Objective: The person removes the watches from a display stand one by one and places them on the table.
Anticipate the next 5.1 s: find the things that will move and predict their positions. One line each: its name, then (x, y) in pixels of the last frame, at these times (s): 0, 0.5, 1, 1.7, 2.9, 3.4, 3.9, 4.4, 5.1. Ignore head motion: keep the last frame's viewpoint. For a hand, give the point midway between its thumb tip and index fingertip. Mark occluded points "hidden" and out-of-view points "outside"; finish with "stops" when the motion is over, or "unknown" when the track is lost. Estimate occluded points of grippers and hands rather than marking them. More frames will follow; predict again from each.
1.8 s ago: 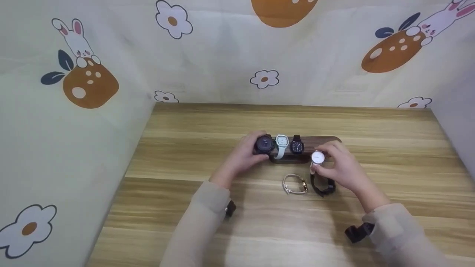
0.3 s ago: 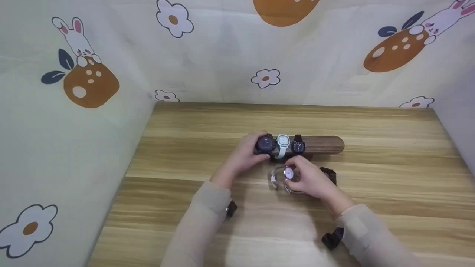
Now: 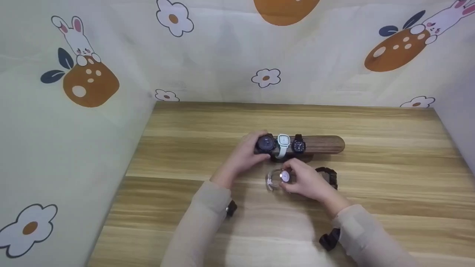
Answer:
rose-gold watch with round white dial: (279, 179) (274, 179) (271, 181) stops
right hand: (279, 179) (276, 182) (276, 185) (275, 185) (285, 169) (292, 161) (298, 153) (299, 150) (295, 150)

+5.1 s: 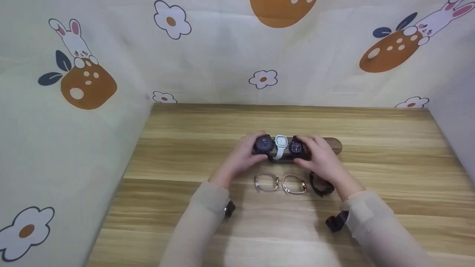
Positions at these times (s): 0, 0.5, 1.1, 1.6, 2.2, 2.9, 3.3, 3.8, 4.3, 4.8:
slim black watch with round dial: (296, 148) (297, 148) (296, 147) (302, 147) (308, 147) (315, 147) (322, 147) (327, 147) (333, 148) (335, 147)
right hand: (293, 150) (292, 150) (291, 149) (298, 149) (304, 149) (310, 149) (318, 150) (324, 150) (330, 150) (331, 150)

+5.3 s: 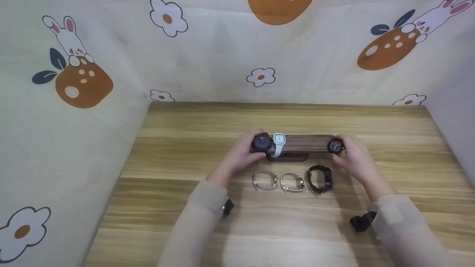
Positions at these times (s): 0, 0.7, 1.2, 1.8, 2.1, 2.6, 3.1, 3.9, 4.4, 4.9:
slim black watch with round dial: (335, 146) (340, 149) (342, 151) (351, 159) (351, 166) (352, 176) (350, 180) stops
right hand: (332, 149) (336, 152) (338, 155) (348, 160) (350, 168) (353, 178) (355, 183) (356, 183) (355, 175) (347, 165)

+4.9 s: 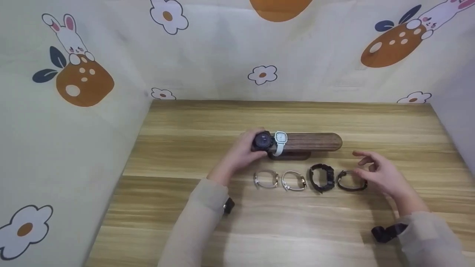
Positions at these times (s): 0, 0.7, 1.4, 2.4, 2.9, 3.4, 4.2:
right hand: (350, 164) (336, 153) (327, 147) (319, 144) stops

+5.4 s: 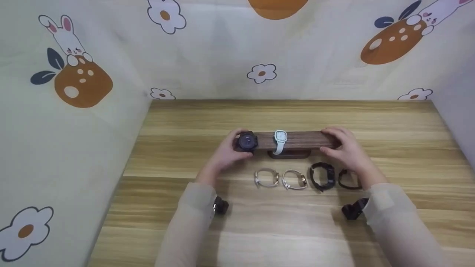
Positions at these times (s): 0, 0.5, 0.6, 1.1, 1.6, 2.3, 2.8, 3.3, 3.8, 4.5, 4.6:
chunky black watch with round dial: (247, 141) (246, 142) (246, 142) (242, 146) (241, 151) (241, 159) (239, 166) (240, 170) stops
left hand: (247, 145) (245, 146) (245, 146) (242, 150) (241, 154) (241, 162) (240, 168) (242, 172) (245, 175) (246, 172) (246, 171)

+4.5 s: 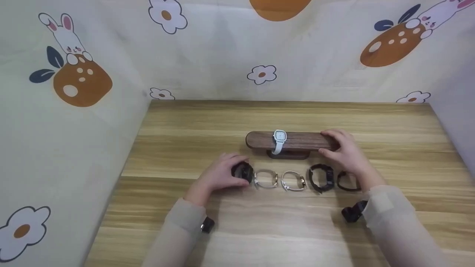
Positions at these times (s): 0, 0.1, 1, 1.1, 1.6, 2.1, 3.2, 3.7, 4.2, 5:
left hand: (245, 172) (246, 172) (250, 159) (251, 158) (256, 149) (260, 140) (281, 138) (281, 139) (281, 139) (277, 140)

